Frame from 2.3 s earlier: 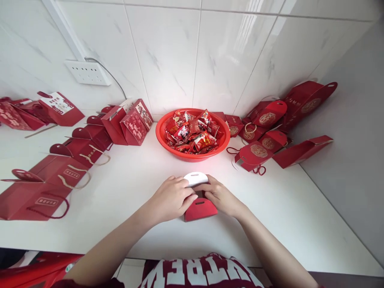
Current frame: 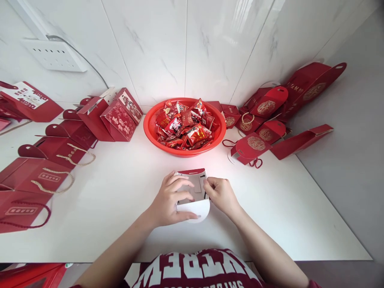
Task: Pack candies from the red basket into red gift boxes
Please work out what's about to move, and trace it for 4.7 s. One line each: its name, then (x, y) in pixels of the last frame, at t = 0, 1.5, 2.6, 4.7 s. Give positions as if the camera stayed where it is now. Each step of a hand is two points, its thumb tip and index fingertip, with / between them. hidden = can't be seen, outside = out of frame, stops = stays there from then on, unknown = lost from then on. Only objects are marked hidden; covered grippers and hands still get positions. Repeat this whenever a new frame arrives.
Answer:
small red gift box with white interior: (193, 194) (192, 185) (189, 179) (191, 177)
left hand: (197, 215)/(193, 203) (192, 204)/(186, 169) (187, 199)/(183, 162) (189, 196)/(185, 160)

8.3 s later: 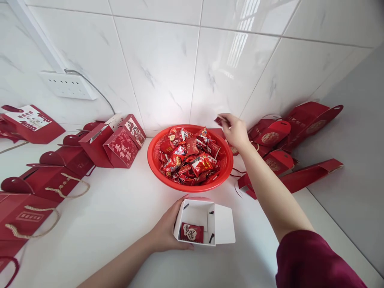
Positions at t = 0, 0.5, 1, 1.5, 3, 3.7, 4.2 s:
small orange-red candy: hidden hidden hidden hidden (210, 186) (197, 211) (197, 211)
square gold and red candy packet: (221, 121) (194, 154) stops
right hand: (227, 123)/(222, 118) (167, 167)/(160, 168) (163, 168)/(167, 167) (173, 168)/(169, 164) (212, 196)/(213, 185) (215, 192)/(205, 188) (196, 185)/(192, 195)

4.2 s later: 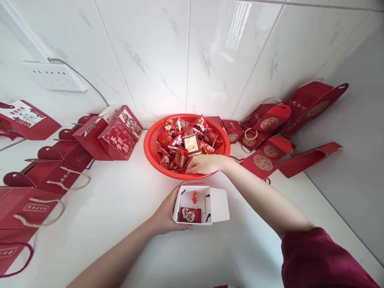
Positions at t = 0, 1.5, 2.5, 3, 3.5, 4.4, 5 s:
small red gift box with white interior: (194, 205) hidden (194, 205) (194, 206) (195, 205) (200, 213) (200, 210)
pink-red candy packet: hidden hidden (182, 152) (191, 164) (192, 206) (192, 206) hidden
right hand: (192, 173)/(189, 182) (197, 171)/(193, 177) (190, 157)/(186, 158) (198, 158)/(200, 167) (214, 204)/(206, 201) (231, 248)/(226, 196) (213, 218)/(214, 195)

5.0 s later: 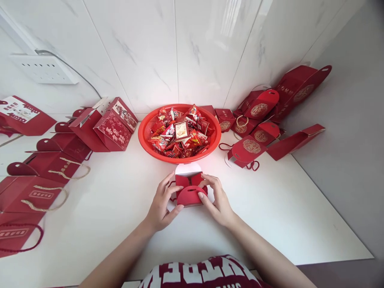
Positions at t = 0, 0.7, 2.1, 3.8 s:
small red gift box with white interior: (190, 189) (193, 193) (188, 199) (127, 189)
left hand: (181, 205)/(182, 187) (180, 208)/(188, 199) (191, 211)/(187, 184) (136, 192)/(129, 178)
right hand: (201, 194)/(203, 175) (198, 197)/(209, 168) (199, 206)/(192, 187) (205, 201)/(197, 194)

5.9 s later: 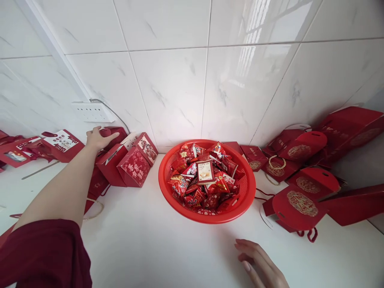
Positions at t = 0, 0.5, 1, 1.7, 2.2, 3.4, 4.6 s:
tall plain red gift box: (356, 205) (356, 205) (356, 205) (356, 205) (369, 198) (383, 209) outside

